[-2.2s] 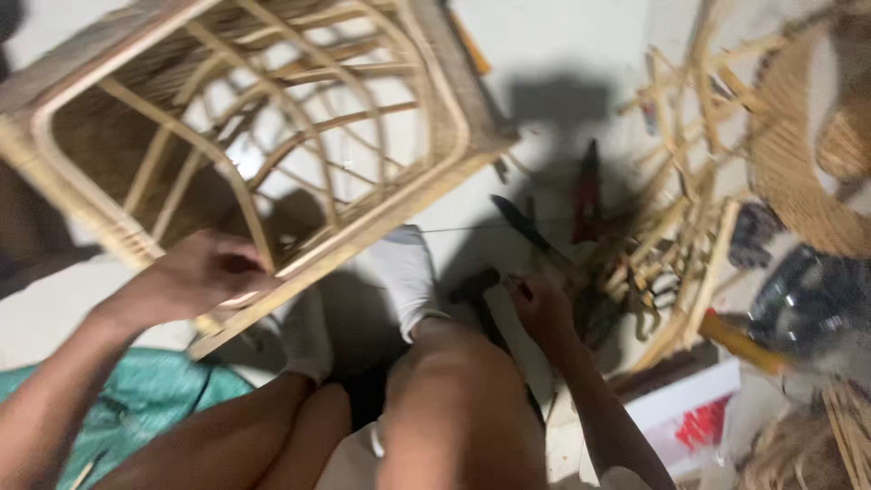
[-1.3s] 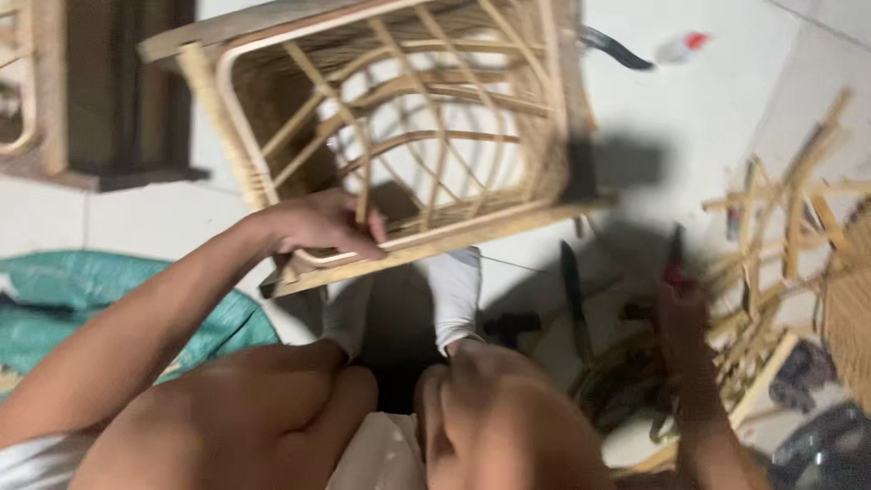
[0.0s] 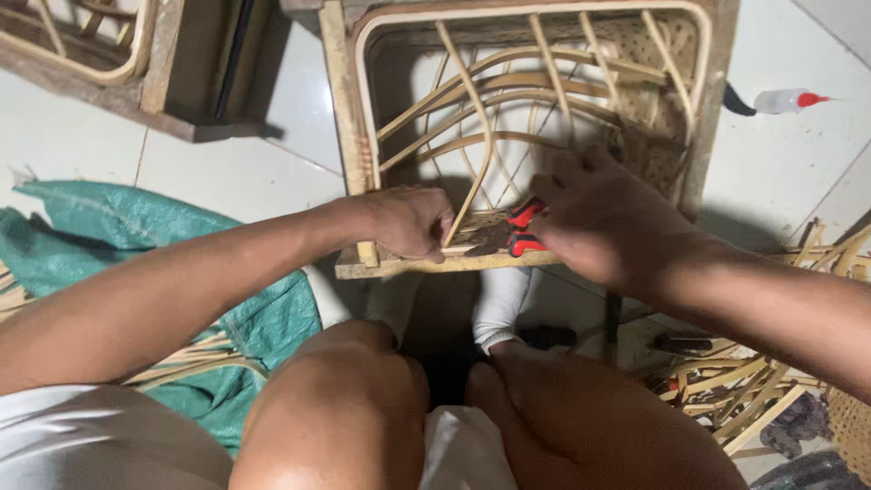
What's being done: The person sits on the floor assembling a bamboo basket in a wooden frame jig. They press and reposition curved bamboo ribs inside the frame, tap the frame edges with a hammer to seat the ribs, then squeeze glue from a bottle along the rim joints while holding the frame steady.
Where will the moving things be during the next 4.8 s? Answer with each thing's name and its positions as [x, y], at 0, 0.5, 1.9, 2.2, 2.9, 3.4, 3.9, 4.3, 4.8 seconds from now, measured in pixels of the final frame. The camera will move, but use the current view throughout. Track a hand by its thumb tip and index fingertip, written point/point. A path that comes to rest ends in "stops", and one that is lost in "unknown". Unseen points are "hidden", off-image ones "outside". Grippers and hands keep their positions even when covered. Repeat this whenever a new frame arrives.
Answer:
bamboo basket in wooden frame jig: [528, 133] [543, 116] [464, 114] [458, 120] [463, 109] [454, 105] [477, 114] [451, 106] [464, 122]
red-handled pliers: [506, 234] [459, 229] [694, 315] [702, 303] stops
dark hammer: [547, 336] [547, 336] [547, 336] [547, 336] [547, 336] [547, 336] [552, 350] [660, 308] [672, 264]
dark-bladed knife: [612, 316] [612, 316] [612, 316] [612, 316] [576, 319] [686, 358] [738, 335] stops
left hand: [435, 260]/[434, 245] [389, 220]/[360, 214] [381, 252]/[434, 252] [360, 237]/[421, 251] [366, 265]/[415, 250] [366, 250]/[400, 236] [398, 261]/[393, 226] [378, 254]/[373, 225] [396, 262]/[387, 232]
right hand: [564, 241]/[543, 225] [517, 234]/[498, 218] [682, 313]/[703, 321] [666, 309]/[679, 312] [550, 361]/[575, 347] [636, 354]/[656, 350] [534, 358]/[558, 338] [636, 322]/[630, 321] [656, 283]/[650, 274]

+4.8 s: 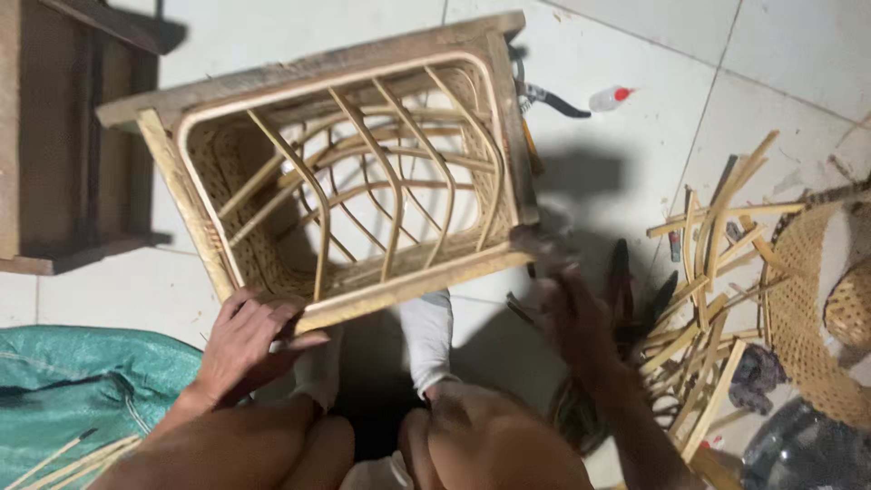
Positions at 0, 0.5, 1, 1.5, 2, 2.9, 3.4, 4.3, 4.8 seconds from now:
bamboo basket in wooden frame jig: [340, 184] [355, 196] [373, 188] [379, 161] [372, 147] [355, 95] [362, 88] [394, 85] [399, 109]
dark hammer: [551, 261] [443, 24] [374, 20] [209, 65] [182, 155] outside [569, 22] [530, 230] [532, 316]
left hand: [308, 326]/[291, 300] [214, 204]/[198, 173] [230, 213]/[210, 181] [256, 239]/[241, 212] [267, 268]/[249, 237] [233, 127]/[157, 55] [278, 165]/[249, 130] [275, 102]/[274, 79] [317, 265]/[304, 243]
right hand: [552, 282]/[549, 275] [465, 49]/[462, 35] [402, 50]/[398, 35] [243, 94]/[238, 73] [215, 162]/[204, 145] [580, 12]/outside [545, 22]/[563, 33] [525, 243]/[529, 232] [525, 330]/[523, 326]

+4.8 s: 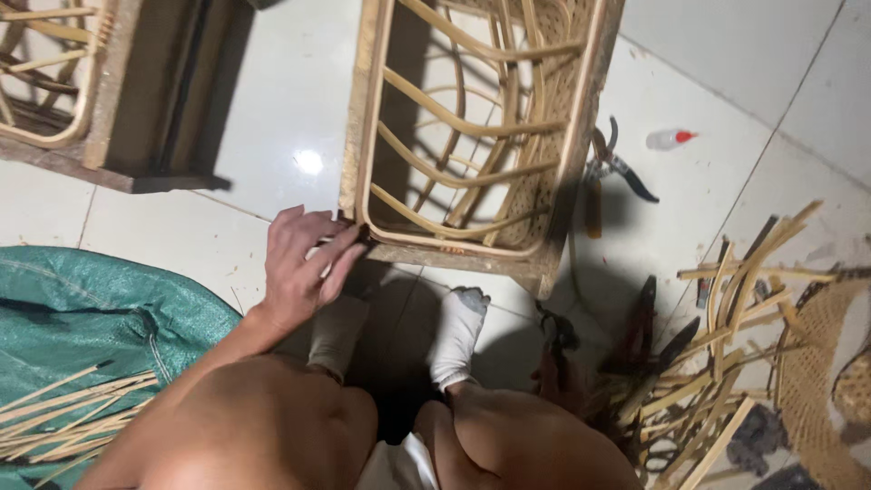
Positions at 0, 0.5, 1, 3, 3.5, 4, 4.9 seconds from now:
bamboo basket in wooden frame jig: [476, 116] [455, 139] [462, 138] [411, 145] [437, 142] stops
dark hammer: [555, 340] [529, 319] [465, 290] [528, 333] stops
glue bottle with red cap: [668, 139] [668, 139] [668, 139] [668, 139] [674, 135] [520, 32] outside
left hand: [364, 250]/[358, 227] [378, 275]/[407, 244] [386, 274]/[410, 244] [309, 248]/[298, 221] outside outside [385, 2]/outside
right hand: [544, 352]/[541, 348] [530, 359]/[533, 350] [478, 323]/[487, 309] [584, 298]/[579, 294] [655, 95]/[684, 97] [508, 49]/[526, 29] outside

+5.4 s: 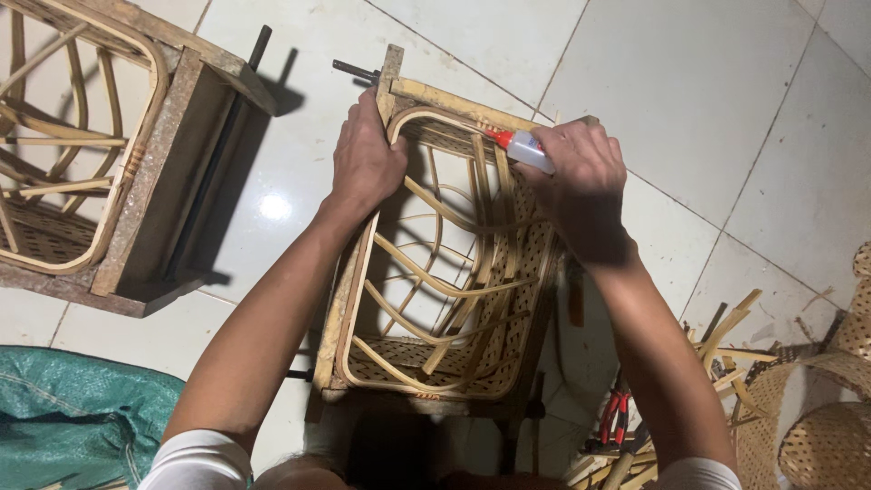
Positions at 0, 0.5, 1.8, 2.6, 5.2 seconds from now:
bamboo basket in wooden frame jig: [452, 256] [450, 259] [437, 262] [422, 262] hidden
glue bottle with red cap: [525, 148] [549, 156] [593, 180] [546, 263] [489, 417]
right hand: [512, 160]/[536, 137] [534, 166]/[558, 146] [584, 184]/[611, 172] [565, 269]/[545, 276] [503, 427]/[490, 430]

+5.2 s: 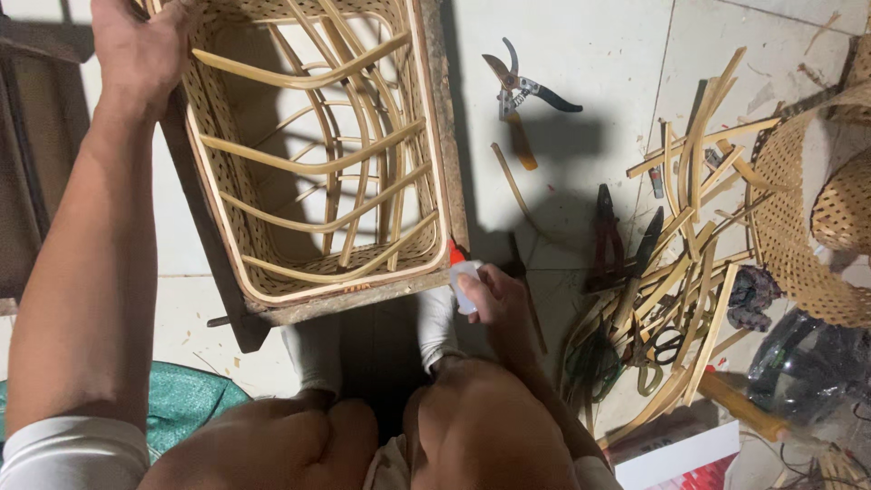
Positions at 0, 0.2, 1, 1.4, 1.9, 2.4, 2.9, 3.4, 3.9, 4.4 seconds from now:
bamboo basket in wooden frame jig: hidden [318, 144] [330, 150] [331, 147] [335, 143] [345, 141] [342, 132] [345, 130] [346, 114] [347, 110]
glue bottle with red cap: [464, 280] [468, 299] [472, 268] [472, 270] [443, 276] [409, 276] [378, 279] [358, 277] [329, 242] [238, 189]
right hand: [467, 279]/[461, 289] [467, 298]/[466, 305] [479, 282]/[475, 250] [482, 287]/[477, 256] [452, 288]/[448, 257] [425, 293]/[411, 259] [395, 290]/[371, 258] [373, 299]/[358, 264] [385, 252]/[349, 233] [254, 153]/[218, 158]

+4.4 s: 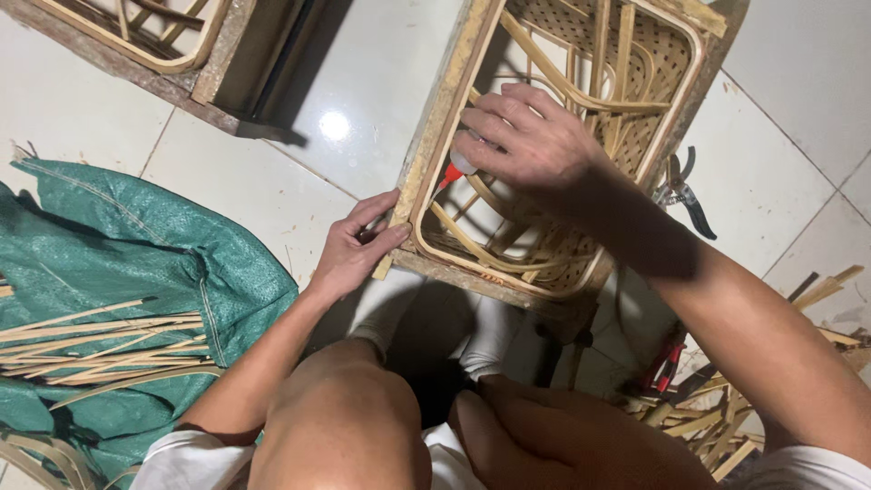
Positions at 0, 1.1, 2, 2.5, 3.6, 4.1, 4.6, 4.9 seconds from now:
bamboo basket in wooden frame jig: [555, 150] [552, 143] [545, 144] [546, 134] [523, 147] stops
glue bottle with red cap: [459, 166] [466, 117] [488, 54] outside outside outside [614, 4] outside
left hand: [402, 232]/[399, 194] [400, 238]/[399, 194] [396, 238]/[399, 187] [394, 240]/[398, 186] [387, 243]/[391, 188] stops
right hand: [489, 147]/[466, 136] [483, 97]/[466, 89] [508, 30]/[494, 14] outside outside outside [614, 28]/outside [616, 18]/outside

